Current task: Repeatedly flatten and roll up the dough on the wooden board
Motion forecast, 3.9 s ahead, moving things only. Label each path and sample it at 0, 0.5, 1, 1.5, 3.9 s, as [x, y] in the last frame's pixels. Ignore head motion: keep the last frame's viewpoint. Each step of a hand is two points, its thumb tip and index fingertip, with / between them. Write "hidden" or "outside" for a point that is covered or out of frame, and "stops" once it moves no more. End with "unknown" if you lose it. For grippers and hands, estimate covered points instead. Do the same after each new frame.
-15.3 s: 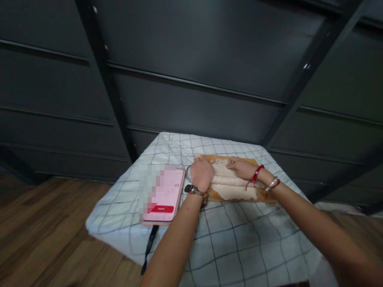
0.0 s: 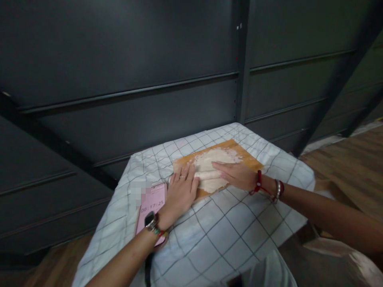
wooden rolling pin: [208, 175] [206, 181] [207, 176] [205, 190] [209, 172]
left hand: [196, 179]/[193, 167] [197, 169]/[196, 159] [195, 169]/[194, 158] [196, 173]/[197, 160] [197, 164]/[196, 154]

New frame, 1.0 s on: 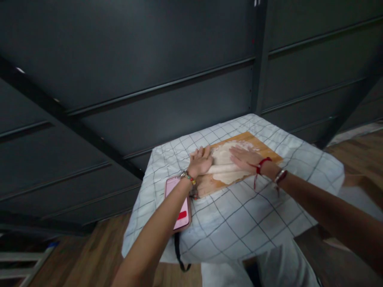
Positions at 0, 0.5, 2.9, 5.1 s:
wooden rolling pin: [223, 168] [222, 181] [224, 164] [225, 162]
left hand: [211, 161]/[209, 151] [212, 165]/[213, 152] [212, 157]/[211, 147] [212, 152]/[211, 145]

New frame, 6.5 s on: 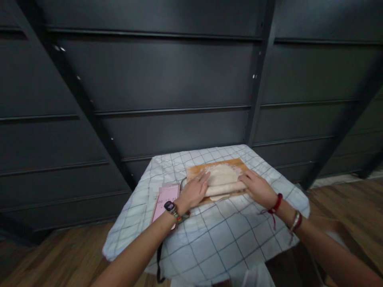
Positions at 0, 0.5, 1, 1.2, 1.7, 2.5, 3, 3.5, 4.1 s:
wooden rolling pin: [221, 189] [222, 174] [222, 179] [222, 180] [222, 189] [224, 175] stops
left hand: [207, 182]/[209, 173] [210, 166]/[209, 160] [212, 171]/[211, 164] [212, 175]/[213, 166] [218, 195]/[219, 178] [211, 167]/[209, 162] [212, 169]/[211, 161] [212, 171]/[213, 164] [215, 170]/[216, 163]

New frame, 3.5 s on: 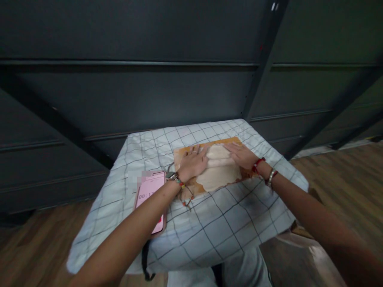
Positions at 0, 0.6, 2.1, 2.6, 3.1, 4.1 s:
wooden rolling pin: [218, 163] [219, 162] [214, 164] [213, 163] [218, 174] [217, 162]
left hand: [205, 156]/[206, 146] [209, 154]/[211, 144] [198, 156]/[197, 145] [200, 160]/[199, 149] [204, 174]/[204, 157] [198, 154]/[198, 140]

